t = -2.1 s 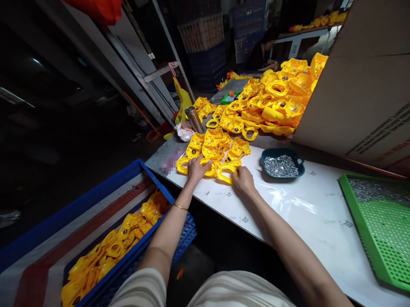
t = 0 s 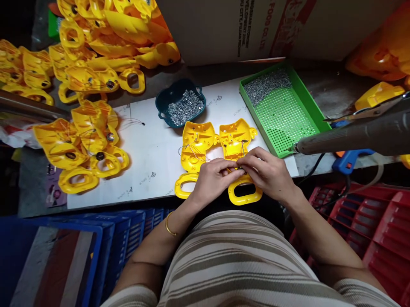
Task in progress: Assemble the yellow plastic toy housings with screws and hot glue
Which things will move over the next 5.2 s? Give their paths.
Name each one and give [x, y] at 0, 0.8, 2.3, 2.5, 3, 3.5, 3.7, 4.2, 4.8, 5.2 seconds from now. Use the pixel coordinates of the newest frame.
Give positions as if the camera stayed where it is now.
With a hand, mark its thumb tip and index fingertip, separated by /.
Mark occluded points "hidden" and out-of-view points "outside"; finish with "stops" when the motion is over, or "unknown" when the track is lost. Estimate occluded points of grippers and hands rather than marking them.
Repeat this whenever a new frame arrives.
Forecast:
small round wired speaker: [234, 169] [240, 171] [233, 160] [231, 158] [236, 162] stops
left hand: [242, 171]/[240, 169] [227, 149]/[228, 147] [208, 147]/[221, 140] [226, 161]/[228, 142] [232, 167]/[232, 144] [232, 166]/[234, 149] [233, 167]/[235, 150] [233, 166]/[236, 150] [222, 159]/[225, 147] [236, 161]/[235, 147]
right hand: [244, 164]/[237, 164] [245, 178]/[241, 169] [235, 162]/[236, 158] [234, 163]/[234, 158] [240, 165]/[240, 161] [240, 167]/[240, 163] [244, 168]/[242, 160] [243, 167]/[242, 165] [231, 184]/[226, 173] [235, 185]/[236, 181]

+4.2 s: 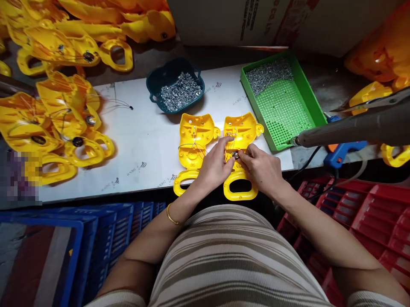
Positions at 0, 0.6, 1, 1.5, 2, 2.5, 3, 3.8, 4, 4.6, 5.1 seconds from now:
yellow toy housing with loop handle: [241, 151] [239, 151] [239, 151] [242, 150] [243, 149] [241, 148] [239, 144] [234, 145] stops
yellow toy housing with loop handle: [193, 153] [193, 153] [193, 153] [193, 153] [193, 153] [193, 153] [192, 156] [197, 160] [196, 160] [192, 163] [191, 162]
small round wired speaker: [236, 155] [237, 154] [237, 154] [237, 154] [237, 154] [237, 154] [235, 148] stops
small round wired speaker: hidden hidden hidden hidden hidden hidden hidden [179, 164] [181, 164] [177, 172] [194, 175]
left hand: [232, 158]/[235, 140] [222, 149]/[224, 136] [237, 151]/[235, 136] [241, 183]/[230, 176] [238, 180]/[230, 177] [237, 177]/[232, 175] [201, 175]/[192, 162] [197, 183]/[192, 169] [182, 167]/[177, 155] [172, 168]/[176, 165] [190, 172]/[191, 170]
right hand: [241, 159]/[240, 157] [230, 175]/[225, 164] [235, 175]/[235, 172] [247, 165]/[244, 164] [245, 166]/[243, 166] [244, 176]/[239, 164] [253, 170]/[247, 153] [217, 163]/[214, 156] [218, 159]/[214, 154] [196, 178]/[195, 171] [201, 177]/[195, 173]

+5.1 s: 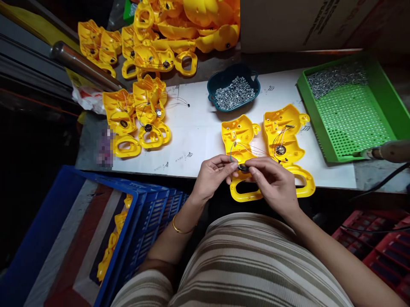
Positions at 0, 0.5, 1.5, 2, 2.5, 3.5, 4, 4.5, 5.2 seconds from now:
small round wired speaker: [243, 168] [244, 165] [239, 158] stops
left hand: [239, 165]/[237, 164] [241, 165]/[237, 164] [234, 163]/[221, 142] [239, 165]/[223, 137] [241, 162]/[223, 133] [242, 162]/[223, 133] [240, 161]/[237, 142] [240, 148]/[245, 141] [249, 153]/[251, 151]
right hand: [249, 172]/[244, 167] [249, 168]/[241, 164] [241, 160]/[241, 157] [241, 160]/[241, 155] [245, 160]/[244, 155] [272, 156]/[273, 155] [256, 168]/[254, 166] [268, 155]/[263, 148] [249, 163]/[249, 163]

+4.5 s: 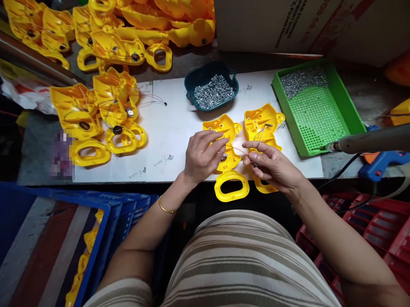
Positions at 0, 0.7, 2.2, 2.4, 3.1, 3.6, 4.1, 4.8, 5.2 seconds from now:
left hand: [223, 148]/[227, 142] [232, 153]/[233, 151] [228, 180]/[221, 178] [227, 181]/[221, 177] [226, 180]/[218, 179] [214, 155]/[202, 138] [211, 141]/[211, 143] [222, 137]/[217, 143] [222, 138]/[219, 146]
right hand: [249, 155]/[245, 147] [232, 164]/[232, 163] [230, 167]/[229, 168] [230, 168]/[229, 170] [239, 182]/[226, 169] [235, 152]/[228, 144] [220, 140]/[217, 141] [225, 141]/[224, 143] [222, 139]/[221, 140]

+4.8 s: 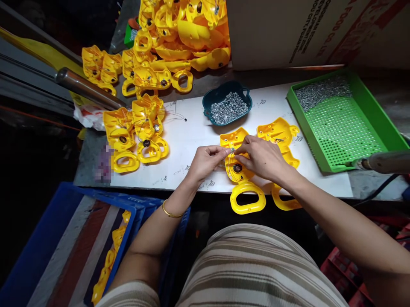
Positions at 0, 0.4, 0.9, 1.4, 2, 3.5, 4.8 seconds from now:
yellow toy housing with loop handle: [239, 167] [239, 167] [243, 172] [243, 172] [243, 174] [239, 181] [239, 181]
left hand: [236, 151]/[231, 155] [236, 152]/[233, 158] [235, 168]/[230, 168] [238, 156]/[245, 143] [239, 161]/[247, 144] [244, 164]/[243, 161] [244, 163]/[244, 160]
right hand: [238, 154]/[238, 155] [236, 152]/[235, 153] [248, 147]/[250, 151] [246, 152]/[250, 158] [246, 155]/[247, 160] [248, 164]/[245, 163] [250, 165]/[244, 162]

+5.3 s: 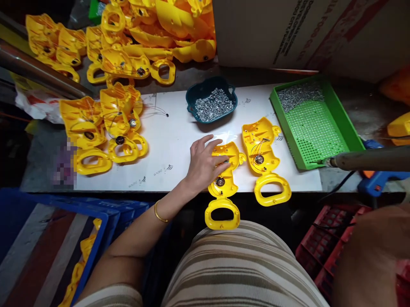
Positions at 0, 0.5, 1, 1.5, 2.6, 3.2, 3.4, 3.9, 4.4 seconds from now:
gray electric screwdriver: [373, 160] hidden hidden hidden [295, 143] [268, 135] [271, 133] [286, 128] hidden

